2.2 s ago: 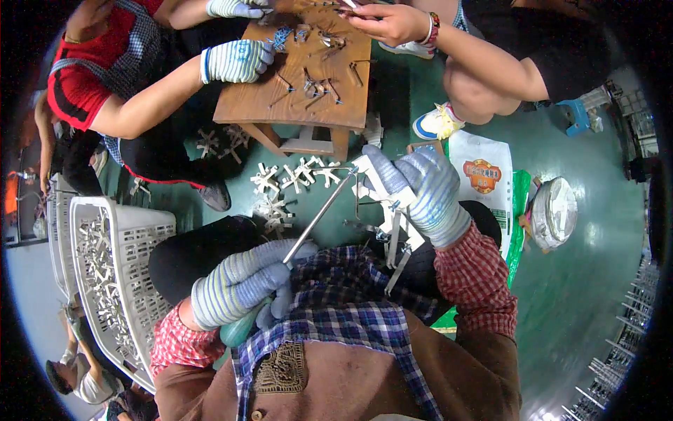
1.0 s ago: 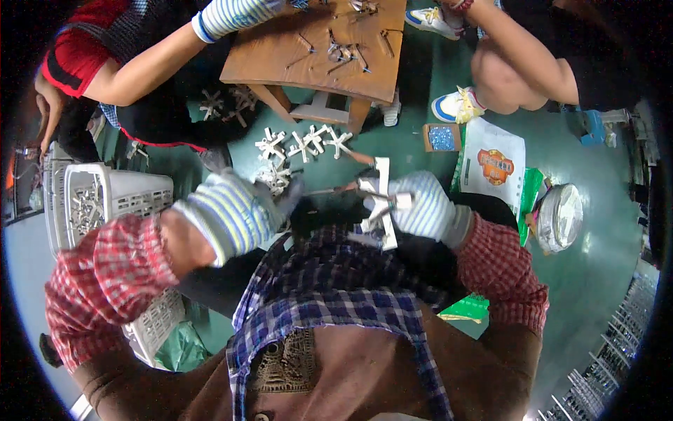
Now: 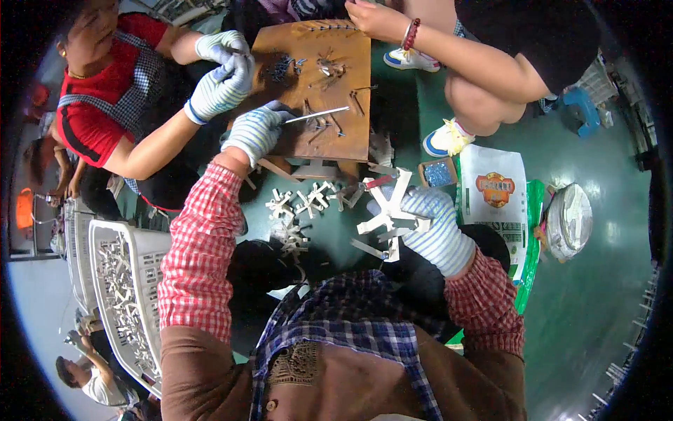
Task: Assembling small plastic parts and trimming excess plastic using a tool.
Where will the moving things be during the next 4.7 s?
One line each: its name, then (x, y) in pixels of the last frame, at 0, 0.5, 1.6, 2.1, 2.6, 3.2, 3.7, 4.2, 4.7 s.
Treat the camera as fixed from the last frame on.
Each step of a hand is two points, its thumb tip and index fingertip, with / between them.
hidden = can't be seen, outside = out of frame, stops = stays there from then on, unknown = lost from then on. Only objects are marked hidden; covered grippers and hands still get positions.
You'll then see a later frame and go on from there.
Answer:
green-handled screwdriver: (282, 123) (232, 152) (291, 213) (299, 216) (305, 209) (253, 214) (269, 284) (275, 292) (275, 290)
white plastic star with metal clips: (390, 209) (407, 198) (385, 243) (381, 253) (372, 238) (392, 222) (397, 228) (389, 232) (387, 235)
bent metal clip with screw: hidden hidden (333, 248) (327, 257) (310, 261) (330, 218) (343, 228) (339, 231) (333, 222)
left hand: (277, 126)/(289, 119) (266, 150)/(268, 141) (331, 233)/(333, 227) (329, 242)/(332, 235) (323, 251)/(321, 245) (245, 226)/(262, 215) (261, 292)/(292, 271) (272, 296)/(302, 278) (270, 292)/(301, 275)
right hand: (385, 218)/(383, 203) (391, 208)/(381, 195) (368, 247)/(360, 221) (367, 257)/(357, 236) (369, 225)/(341, 212) (397, 191)/(366, 196) (375, 225)/(366, 211) (368, 221)/(361, 210) (369, 232)/(373, 217)

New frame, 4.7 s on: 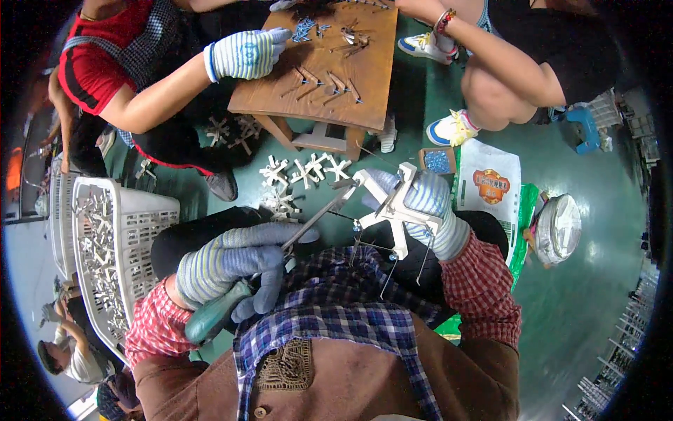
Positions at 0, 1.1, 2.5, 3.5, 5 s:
green-handled screwdriver: (280, 253) (289, 223) (112, 317) (102, 255) (284, 90)
white plastic star with metal clips: (393, 209) (383, 228) hidden hidden hidden
white five-armed plastic star: (338, 167) (338, 167) (338, 167) (343, 176) (358, 169)
left hand: (277, 254)/(308, 239) (274, 229)/(310, 209) (90, 307)/(94, 303) (103, 242)/(114, 241) (290, 93)/(285, 86)
right hand: (375, 204)/(381, 190) (373, 217)/(366, 226) (335, 197)/(337, 186) (336, 172)/(344, 171) (352, 178)/(344, 157)

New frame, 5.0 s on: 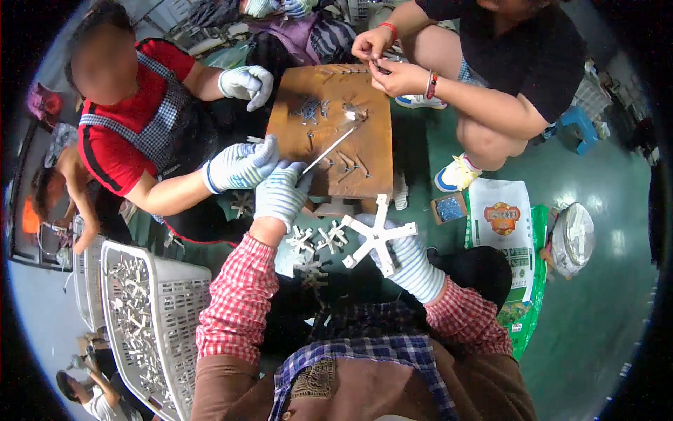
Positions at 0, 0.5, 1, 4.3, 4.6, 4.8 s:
green-handled screwdriver: (305, 172) (292, 159) (306, 272) (337, 287) (318, 260) (298, 236)
white five-armed plastic star: (377, 235) (339, 235) (395, 246) (381, 292) (380, 277) (394, 264)
bent metal clip with screw: hidden (301, 208) (318, 213) (329, 315) (334, 281) (336, 261)
left hand: (311, 174)/(305, 167) (300, 165)/(291, 162) (313, 236)/(319, 222) (345, 317)/(349, 311) (331, 285)/(335, 262) (298, 251)/(306, 244)
right hand: (373, 244)/(364, 226) (343, 251)/(350, 226) (399, 232)/(369, 217) (377, 298)/(366, 297) (379, 268)/(361, 270) (377, 273)/(366, 260)

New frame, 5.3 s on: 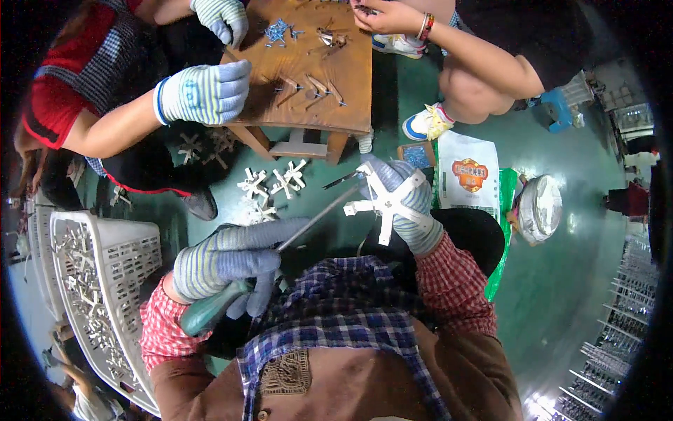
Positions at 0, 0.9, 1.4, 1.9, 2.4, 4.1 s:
green-handled screwdriver: (276, 253) (275, 247) (283, 243) (293, 234) (269, 229) (252, 237)
white five-armed plastic star: (387, 203) (385, 204) (391, 212) (385, 225) (379, 214) (384, 184)
bent metal clip with screw: (341, 180) (344, 175) (349, 199) (352, 211) (342, 216) (365, 128)
left hand: (272, 257)/(301, 232) (274, 254)/(300, 227) (286, 253)/(304, 223) (288, 245)/(308, 221) (277, 232)/(307, 213) (278, 191)/(275, 169)
right hand: (373, 186)/(362, 162) (368, 196)/(369, 158) (393, 195)/(398, 189) (393, 213)/(391, 204) (380, 225)/(372, 222) (372, 198)/(352, 182)

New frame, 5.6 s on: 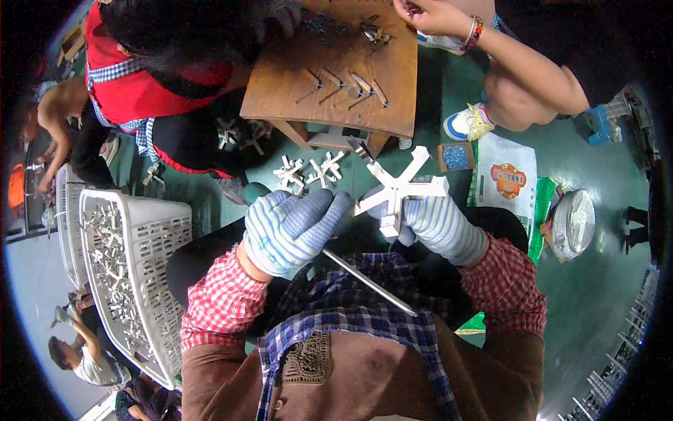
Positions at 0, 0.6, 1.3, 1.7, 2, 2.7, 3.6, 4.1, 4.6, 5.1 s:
green-handled screwdriver: (324, 252) (310, 201) (317, 196) (320, 193) (324, 197) (314, 192) (323, 211) (325, 227) (315, 190) (297, 203)
white five-armed plastic star: (397, 188) (390, 220) (388, 230) (387, 224) (389, 244) (385, 244) (383, 258) (384, 257) (398, 218) (432, 200)
bent metal clip with screw: (359, 147) (359, 185) (359, 166) (364, 169) (368, 204) hidden hidden (354, 238) (371, 195) (449, 164)
bent metal clip with screw: hidden (329, 210) (333, 232) (340, 220) (344, 213) (340, 210) (345, 249) (344, 266) (331, 232) (372, 171)
left hand: (317, 226)/(342, 196) (336, 218)/(334, 205) (346, 214)/(346, 215) (350, 210)/(351, 210) (353, 220)/(352, 224) (347, 222)/(344, 223) (352, 241)/(345, 239) (342, 265)/(343, 251) (338, 204)/(344, 207) (293, 208)/(316, 209)
right hand: (390, 207)/(381, 214) (389, 230)/(373, 199) (379, 245)/(369, 214) (384, 228)/(389, 214) (390, 237)/(391, 229) (383, 236)/(382, 231) (386, 254)/(399, 247) (389, 271)/(386, 258) (385, 234)/(368, 216) (408, 189)/(405, 168)

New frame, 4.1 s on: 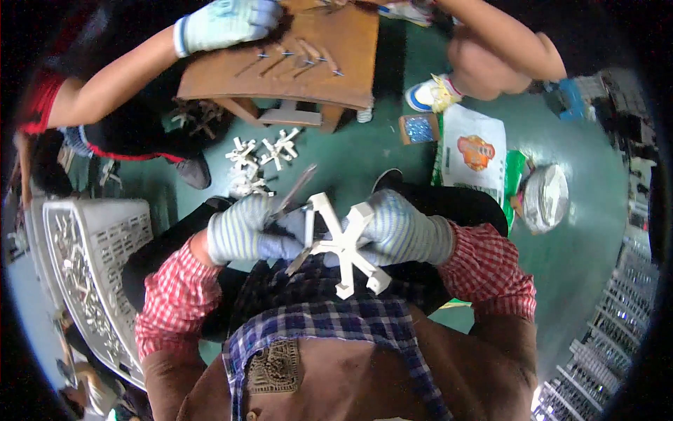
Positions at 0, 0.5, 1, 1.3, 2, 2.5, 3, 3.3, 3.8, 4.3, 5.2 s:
green-handled screwdriver: (276, 216) (259, 176) (236, 196) (268, 241) (266, 242) (258, 240) (272, 236) (273, 233) (281, 218) (269, 212) (248, 67)
white five-armed plastic star: (345, 244) (357, 200) (395, 178) (399, 172) (399, 171) (399, 170) (397, 176) (393, 186) (382, 207) (369, 190) (357, 143)
bent metal clip with screw: (309, 225) (326, 176) (413, 138) (406, 149) (408, 149) (399, 159) (379, 189) (368, 195) hidden hidden hidden
bent metal clip with screw: (299, 260) (284, 221) (326, 148) (339, 139) (336, 138) (334, 143) (339, 153) (340, 161) (335, 186) (343, 159) hidden
left hand: (298, 257)/(299, 241) (285, 191)/(295, 193) (229, 204)/(260, 200) (269, 255)/(306, 231) (267, 249)/(306, 228) (260, 242)/(306, 229) (279, 241)/(306, 215) (282, 236)/(309, 214) (267, 231)/(295, 199) (278, 220)/(303, 196) (231, 76)/(253, 54)
right hand: (351, 260)/(347, 244) (344, 219)/(324, 199) (368, 167)/(364, 144) (382, 163)/(392, 135) (382, 168)/(403, 139) (390, 170)/(395, 135) (396, 160)/(394, 142) (397, 173)/(396, 160) (376, 216)/(372, 200) (374, 199)/(377, 195) (369, 168)/(361, 163)

